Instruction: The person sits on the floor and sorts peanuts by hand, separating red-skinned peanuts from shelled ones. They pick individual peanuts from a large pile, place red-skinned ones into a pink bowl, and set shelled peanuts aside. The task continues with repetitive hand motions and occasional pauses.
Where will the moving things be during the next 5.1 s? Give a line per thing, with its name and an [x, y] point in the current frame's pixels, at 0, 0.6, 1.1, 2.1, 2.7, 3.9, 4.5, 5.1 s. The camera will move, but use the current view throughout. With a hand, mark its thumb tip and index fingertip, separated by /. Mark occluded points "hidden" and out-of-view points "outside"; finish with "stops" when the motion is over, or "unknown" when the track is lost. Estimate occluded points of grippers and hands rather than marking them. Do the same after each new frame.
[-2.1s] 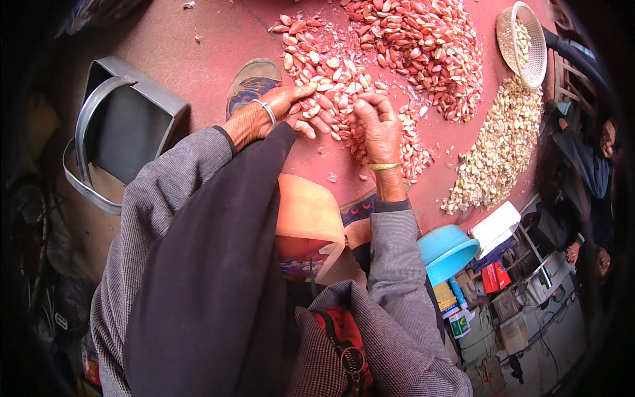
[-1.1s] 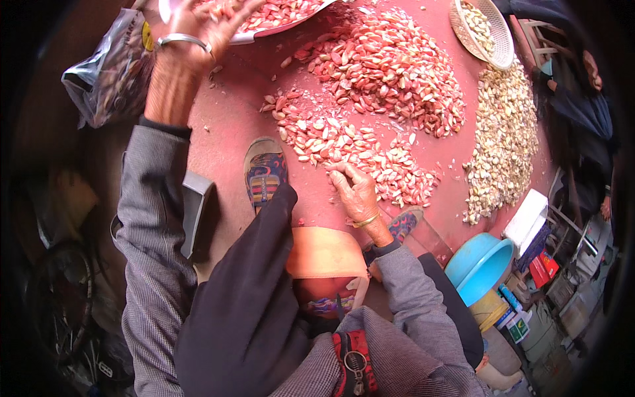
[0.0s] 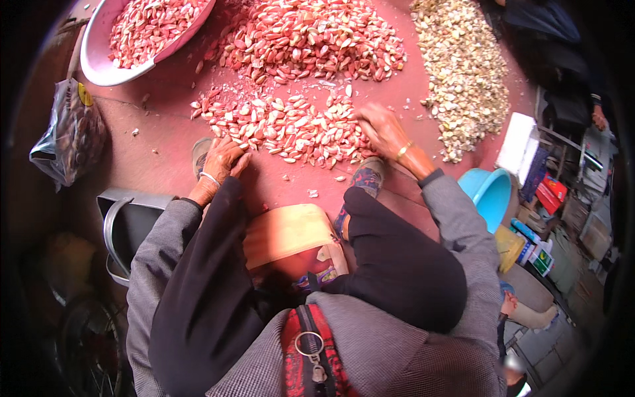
left hand: [247, 157]/[243, 154] [245, 156]/[236, 160] [248, 155]/[238, 161] [247, 157]/[237, 165] [247, 157]/[237, 163] [247, 157]/[236, 164] [282, 133]/[293, 144] [281, 148]/[288, 159]
right hand: [363, 124]/[357, 120] [396, 128]/[391, 122] [378, 113]/[372, 110] [384, 107]/[377, 100] [389, 105]/[382, 102] [386, 117]/[379, 113] [326, 140]/[318, 130] [388, 87]/[382, 74]

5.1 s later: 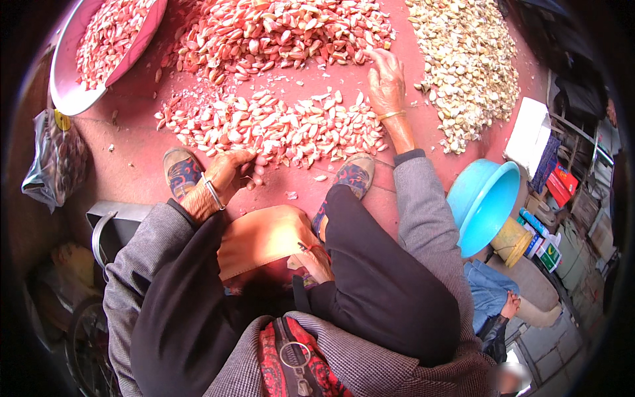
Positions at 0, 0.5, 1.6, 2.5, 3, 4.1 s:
right hand: [373, 71]/[365, 56] [401, 88]/[391, 80] [388, 85]/[381, 80] [379, 82]/[368, 71] [372, 84]/[362, 80] [339, 75]/[336, 72]

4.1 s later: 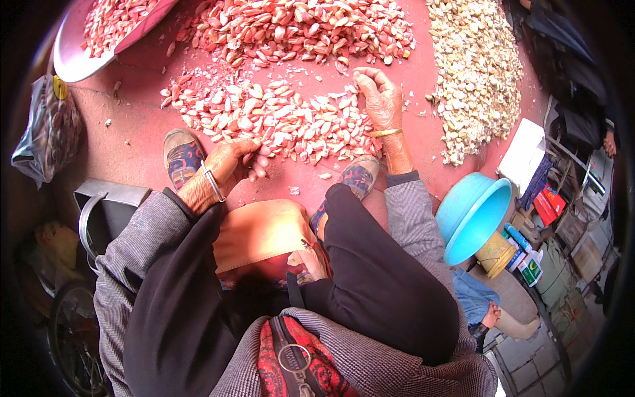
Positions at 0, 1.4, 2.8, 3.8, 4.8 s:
handful of red-skinned peanuts: [250, 160] [256, 164] [265, 166] [260, 166] [259, 165]
left hand: [256, 140]/[263, 150] [263, 146]/[273, 156] [270, 142]/[282, 154] [265, 147]/[274, 159] [264, 146]/[272, 158]
right hand: [358, 75]/[355, 73] [393, 88]/[390, 81] [284, 152]/[277, 144] [363, 93]/[363, 84] [375, 98]/[371, 96]

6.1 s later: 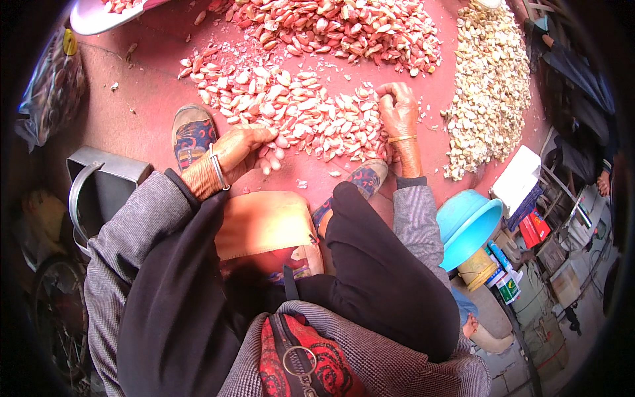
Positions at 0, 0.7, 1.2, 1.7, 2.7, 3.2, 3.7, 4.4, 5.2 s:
handful of red-skinned peanuts: [267, 152] [268, 152] [269, 152] [270, 150] [272, 153] [270, 153] [273, 153] stops
left hand: [272, 130]/[281, 142] [273, 129]/[283, 143] [273, 129]/[285, 144] [275, 129]/[286, 144] [276, 131]/[286, 146] [274, 132]/[285, 147] [277, 132]/[287, 146] [286, 132]/[294, 147] [284, 132]/[291, 148]
right hand: [382, 94]/[379, 91] [368, 94]/[369, 87] [367, 97]/[370, 92] [371, 95]/[366, 89] [371, 98]/[363, 88] [394, 65]/[401, 68] [386, 85]/[388, 83] [417, 76]/[416, 63] [400, 85]/[402, 82]

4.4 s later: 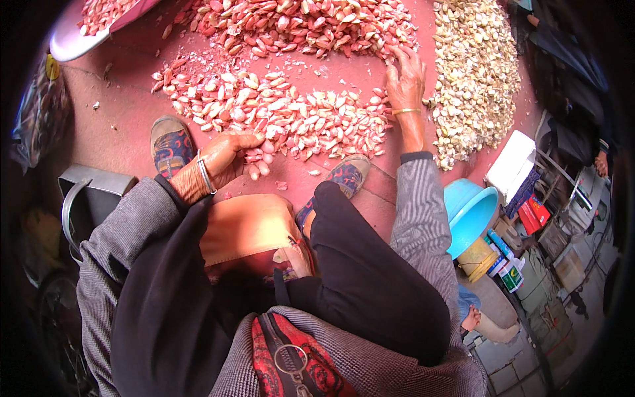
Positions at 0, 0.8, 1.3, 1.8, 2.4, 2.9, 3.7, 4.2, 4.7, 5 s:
handful of red-skinned peanuts: [255, 156] [252, 157] [250, 156] [250, 156] [250, 155] [251, 156] [249, 156] [248, 155] [243, 153] [241, 153]
left hand: [259, 135]/[268, 149] [257, 135]/[265, 150] [254, 134]/[262, 150] [255, 136]/[263, 150] [254, 134]/[263, 149] [253, 135]/[262, 149] [251, 134]/[261, 148] [252, 134]/[261, 149] [245, 131]/[255, 142] [243, 130]/[253, 142]
right hand: [393, 65]/[391, 52] [377, 76]/[379, 72] [397, 86]/[391, 79] [414, 84]/[405, 76] [408, 76]/[395, 73] [382, 78]/[372, 68] [402, 88]/[403, 82] [395, 76]/[390, 67] [398, 73]/[389, 67] [389, 80]/[380, 76]

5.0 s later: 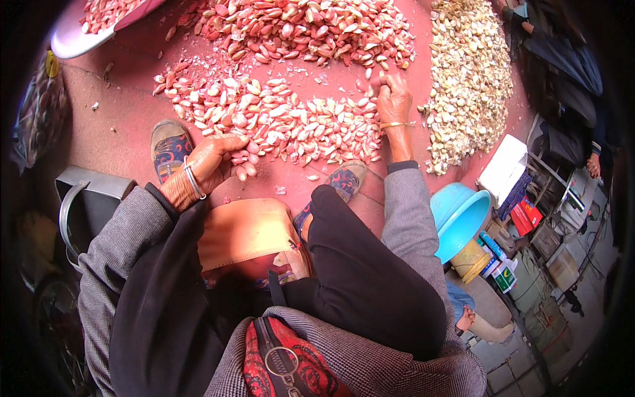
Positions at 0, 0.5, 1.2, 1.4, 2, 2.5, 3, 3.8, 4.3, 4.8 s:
handful of red-skinned peanuts: [242, 158] [236, 149] [214, 147] [212, 152] [213, 160] [213, 160] [213, 160] [215, 160] [228, 144] [244, 149]
left hand: [244, 135]/[254, 147] [236, 129]/[246, 138] [216, 125]/[226, 135] [212, 131]/[221, 140] [214, 141]/[224, 153] [215, 142]/[225, 153] [215, 142]/[225, 152] [215, 141]/[225, 153] [232, 123]/[242, 135] [250, 126]/[258, 136]
right hand: [386, 88]/[377, 83] [387, 75]/[379, 64] [350, 104]/[341, 91] [365, 112]/[356, 97] [371, 83]/[366, 64] [375, 89]/[368, 74] [374, 85]/[367, 77] [349, 69]/[350, 66] [330, 83]/[336, 83] [372, 75]/[371, 65]

